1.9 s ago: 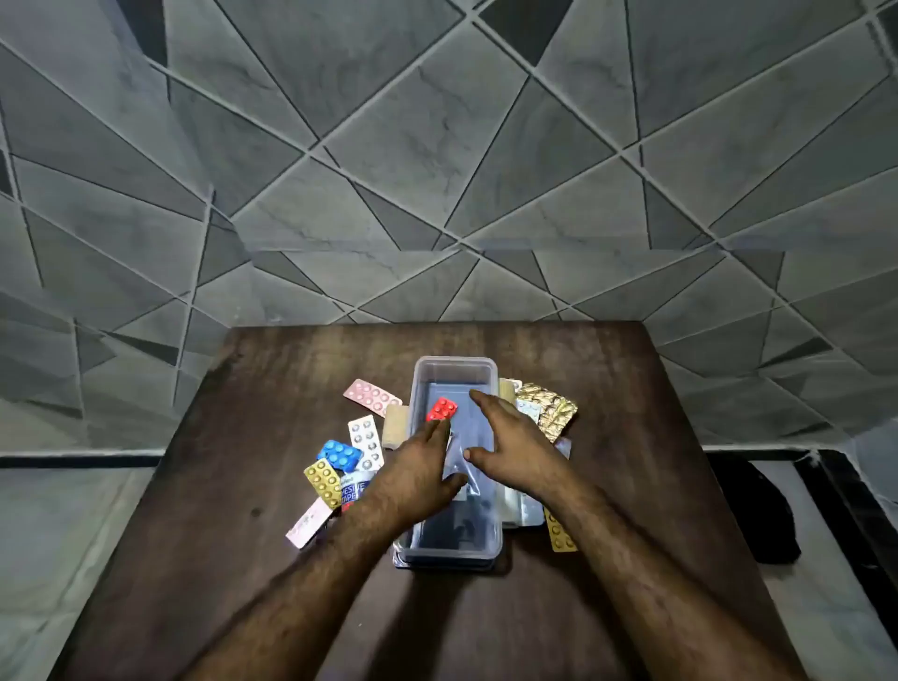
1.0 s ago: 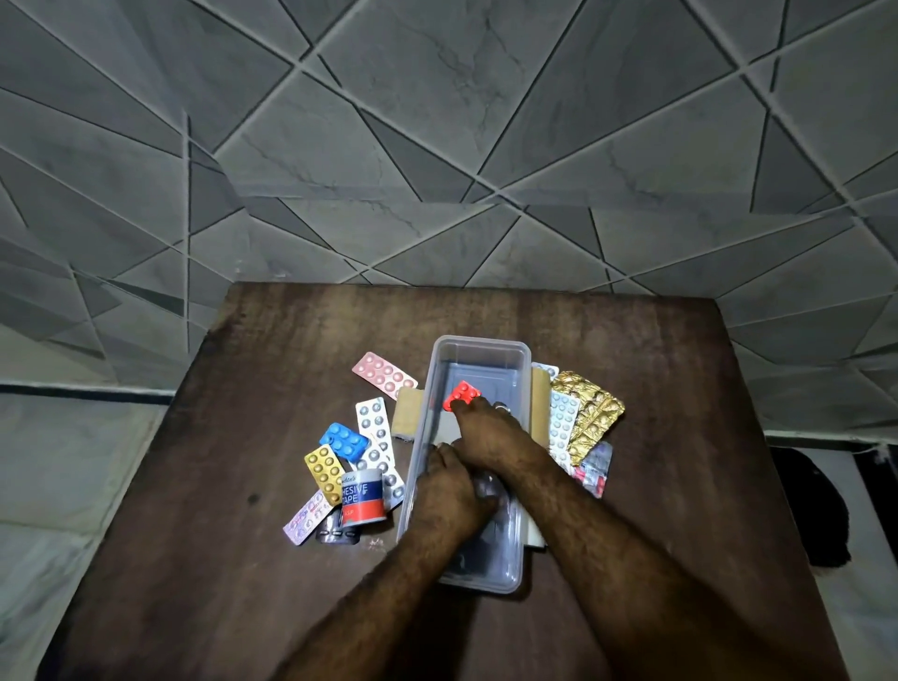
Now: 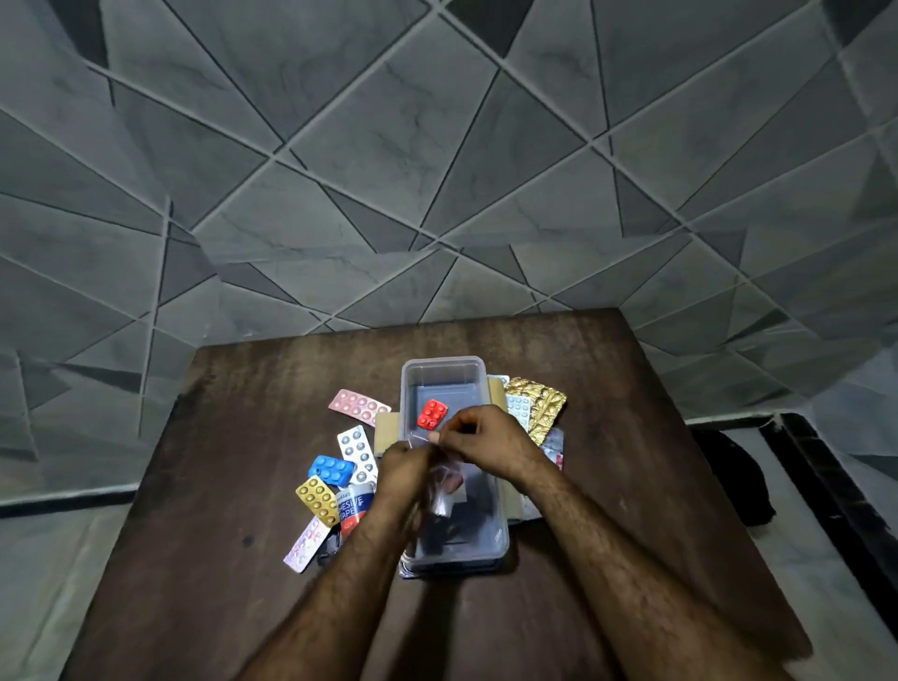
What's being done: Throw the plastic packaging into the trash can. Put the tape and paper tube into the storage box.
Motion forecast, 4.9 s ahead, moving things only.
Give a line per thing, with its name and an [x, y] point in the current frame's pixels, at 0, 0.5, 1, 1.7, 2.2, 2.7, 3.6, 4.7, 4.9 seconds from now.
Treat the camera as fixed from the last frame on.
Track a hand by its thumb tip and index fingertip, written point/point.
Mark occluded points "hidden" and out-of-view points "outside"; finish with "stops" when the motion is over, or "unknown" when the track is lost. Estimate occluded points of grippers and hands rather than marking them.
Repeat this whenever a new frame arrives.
clear plastic packaging: [442, 475] [533, 482] [734, 456] [893, 422] [824, 446] [782, 459] [815, 441] hidden hidden
left hand: [446, 459]/[453, 451] [525, 436]/[542, 445] [724, 408]/[727, 418] [878, 410]/[890, 422] [807, 447]/[818, 451] [778, 450]/[782, 450] [826, 397]/[809, 394] [854, 218]/[807, 163] [689, 264]/[649, 196]
right hand: [432, 437]/[442, 447] [541, 453]/[533, 450] [722, 468]/[716, 433] [878, 431]/[873, 424] [825, 456]/[818, 456] [784, 454]/[782, 460] [839, 405]/[833, 404] outside [754, 261]/[760, 219]

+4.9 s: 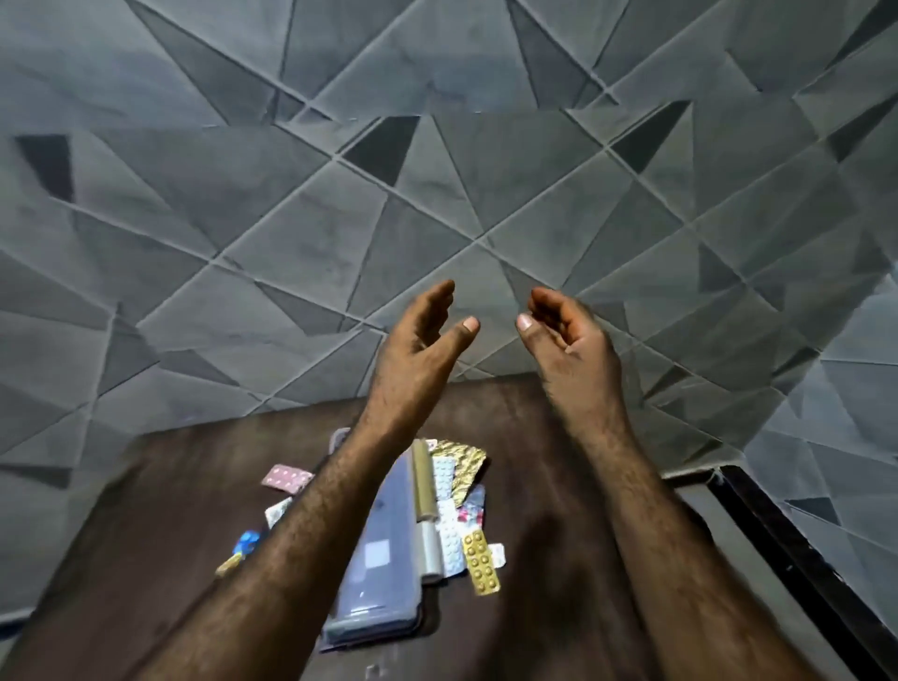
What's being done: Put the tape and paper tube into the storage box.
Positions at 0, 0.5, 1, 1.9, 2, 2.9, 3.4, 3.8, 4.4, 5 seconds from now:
red and blue tape roll: hidden hidden [254, 575] [279, 579] [279, 579] [330, 458] [354, 460] [356, 460] [349, 463] [349, 463]
white bandage roll: [431, 552] [431, 552] [431, 552] [426, 543] [425, 546] [393, 461] [377, 452] [374, 459] stops
left hand: [475, 321]/[453, 278] [335, 418]/[318, 377] [358, 471]/[339, 450] [285, 606]/[276, 539] [284, 604]/[277, 540] [340, 474]/[329, 432] [356, 474]/[356, 435] [361, 468]/[354, 434] [296, 462]/[285, 437] [295, 533]/[280, 506]
right hand: [523, 317]/[531, 290] [369, 411]/[378, 376] [391, 471]/[395, 444] [422, 570]/[413, 515] [421, 573]/[414, 516] [386, 491]/[392, 428] [379, 472]/[378, 433] [375, 476]/[377, 440] [431, 468]/[428, 432] [409, 493]/[427, 481]

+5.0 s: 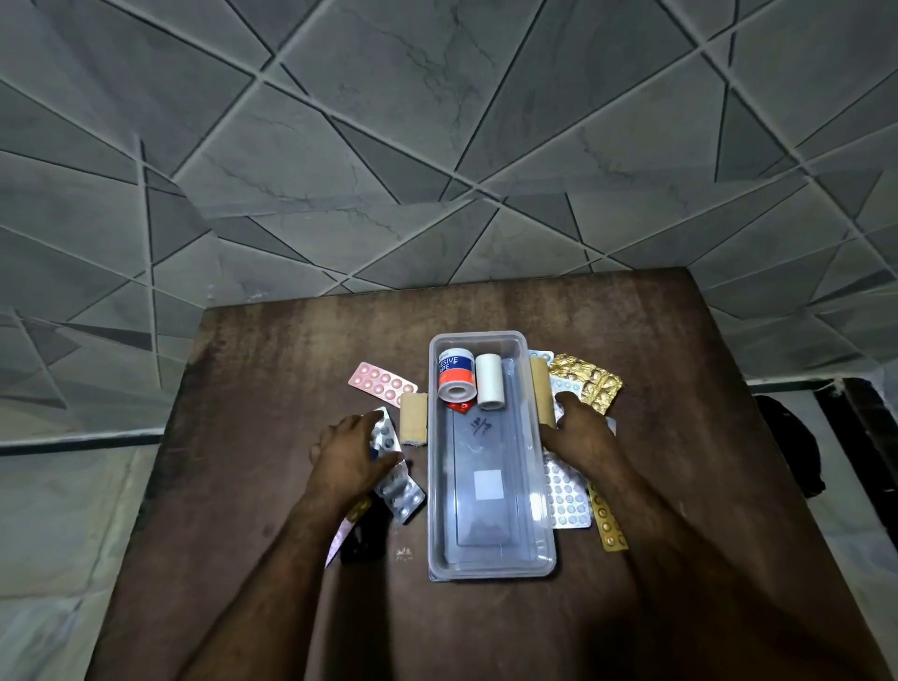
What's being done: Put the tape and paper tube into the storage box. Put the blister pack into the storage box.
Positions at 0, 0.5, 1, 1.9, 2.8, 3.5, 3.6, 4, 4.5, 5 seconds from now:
short tan paper roll: [414, 418] [418, 418] [441, 403] [469, 462] stops
long tan paper tube: [542, 396] [545, 400] [526, 426] [513, 460] stops
narrow pale pink blister strip: [338, 541] [338, 541] [338, 541] [338, 541] [338, 541] [341, 528] [342, 528] [345, 527] [357, 512] [460, 497]
narrow gold blister strip: [608, 521] [608, 521] [608, 521] [608, 521] [608, 521] [607, 522] [605, 521] [602, 515] [592, 483] [523, 494]
left hand: [403, 457]/[380, 418] [423, 440]/[416, 402] [450, 429]/[423, 357] [440, 438]/[423, 401] [433, 518]/[407, 503] [362, 543]/[333, 523] [358, 541]/[334, 523] [351, 539]/[339, 532] [363, 503]/[353, 510] [464, 506]/[457, 486]
right hand: [534, 426]/[552, 410] [538, 422]/[555, 406] [520, 452]/[543, 400] [562, 444]/[563, 430] [577, 503]/[601, 489] [610, 521]/[610, 500] [607, 521]/[607, 500] [594, 513]/[608, 511] [582, 474]/[592, 472] [527, 491]/[525, 478]

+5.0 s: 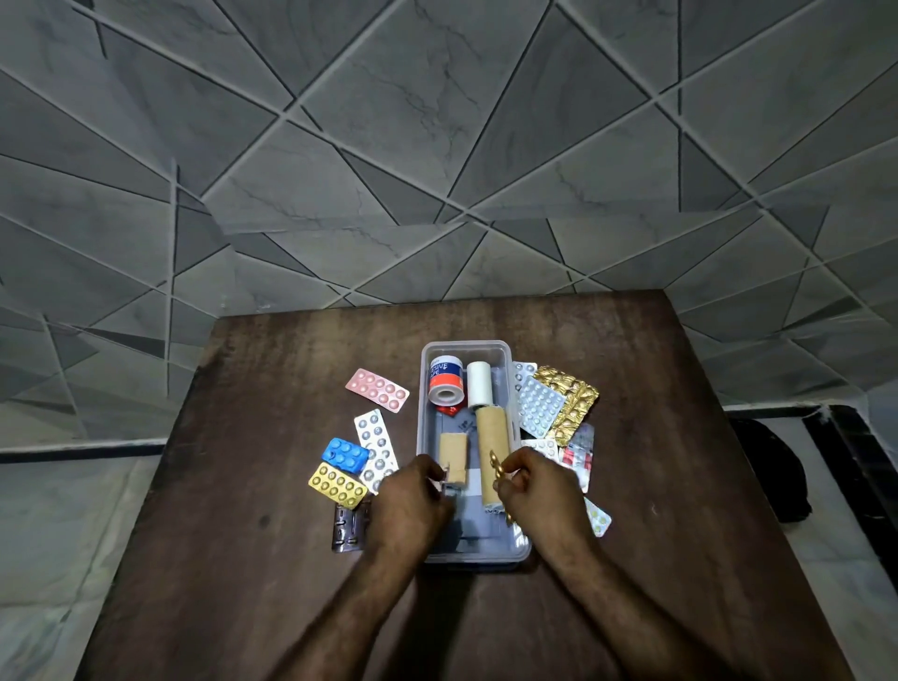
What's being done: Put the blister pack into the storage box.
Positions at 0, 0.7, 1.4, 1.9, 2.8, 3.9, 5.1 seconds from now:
narrow pale pink blister strip: [443, 486] [447, 519] stops
narrow gold blister strip: [501, 483] [485, 519] stops
dark brown blister pack: [349, 528] [349, 528] [355, 519] [353, 524] [438, 441] [438, 459] [438, 459]
small green and silver blister pack: [596, 517] [596, 517] [581, 506] [581, 505] [494, 440] [465, 419] [465, 419]
silver blister pack with red label: [578, 455] [578, 455] [578, 455] [578, 455] [578, 455] [579, 449] [564, 428]
left hand: [446, 491]/[441, 474] [427, 468]/[424, 459] [373, 518]/[326, 530] [361, 534]/[341, 550] [443, 446]/[442, 432] [360, 470]/[325, 460] [328, 474]/[321, 477]
right hand: [504, 480]/[503, 469] [515, 470]/[514, 459] [572, 519]/[582, 499] [575, 524]/[593, 505] [489, 452]/[490, 441] [571, 463]/[595, 463] [569, 437]/[562, 439]

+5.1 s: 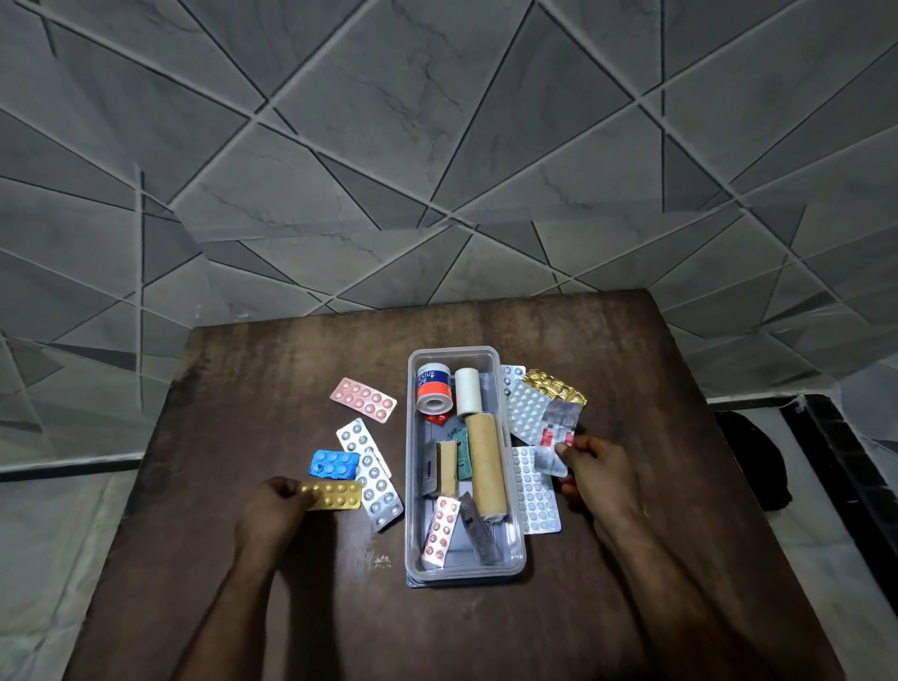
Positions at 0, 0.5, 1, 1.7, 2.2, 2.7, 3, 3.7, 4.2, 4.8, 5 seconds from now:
small gold blister pack: [330, 494] [446, 477] [442, 477] [445, 488] [445, 488] [445, 488] [445, 488] hidden hidden hidden hidden
silver blister pack with red label: [557, 438] [477, 458] [471, 478] stops
short silver blister pack: [380, 501] [380, 501] [380, 501] [373, 483] [376, 475] [370, 456] [399, 425] [438, 436] stops
large silver blister pack with small pills: [536, 490] [536, 490] [534, 486] [533, 483] [534, 485] [546, 431] [498, 421] [473, 434] stops
left hand: [314, 491]/[307, 494] [433, 482]/[431, 481] [462, 543]/[451, 528] [400, 489]/[360, 501] [405, 503]/[360, 500] [382, 476]/[368, 478] [406, 449]/[384, 441] [444, 461]/[427, 443] [343, 464]/[342, 444] [334, 478]/[339, 445] [340, 470]/[337, 441]
right hand: [561, 445]/[553, 446] [486, 470]/[492, 461] [486, 466]/[494, 474] [519, 505]/[556, 487] [530, 505]/[545, 498] [552, 443]/[558, 441] [501, 429]/[515, 419] [484, 450]/[487, 437] [533, 435]/[548, 411] [512, 431]/[520, 401] [505, 432]/[523, 397]

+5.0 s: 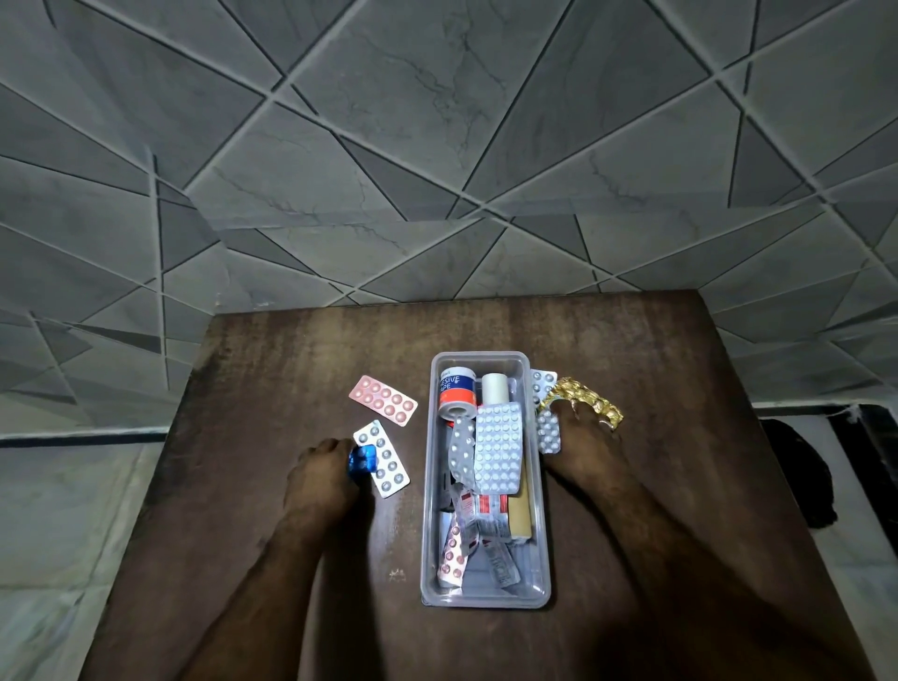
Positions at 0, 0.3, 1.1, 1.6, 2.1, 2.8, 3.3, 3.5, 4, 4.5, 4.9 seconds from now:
blue blister pack: [362, 459] [359, 467] [455, 513] [452, 555] stops
silver blister pack with small pills: [549, 431] [560, 426] [501, 526] [500, 554] stops
long silver ten-pill blister strip: [382, 458] [382, 458] [382, 458] [382, 458] [382, 458] [380, 444] [370, 449] [372, 451] [392, 450] [474, 546] [471, 548]
large gold foil pill pack: [584, 402] [584, 402] [584, 402] [584, 402] [576, 418] [570, 419] [580, 424] [580, 426] [543, 418] [487, 462] [483, 466]
left hand: [356, 476]/[355, 444] [364, 487]/[348, 457] [466, 537]/[444, 487] [440, 497]/[425, 480] [388, 470]/[357, 448] [395, 467]/[358, 428] [387, 469]/[353, 453] [387, 469]/[365, 465] [397, 464]/[386, 446] [455, 549]/[455, 515] [400, 452]/[400, 447]
right hand: [533, 447]/[553, 408] [542, 462]/[572, 401] [506, 571]/[491, 461] [519, 529]/[518, 446] [554, 480]/[575, 404] [561, 470]/[589, 388] [596, 423]/[603, 396] [604, 411]/[601, 400] [578, 383]/[572, 371] [510, 412]/[492, 407] [551, 408]/[537, 386]

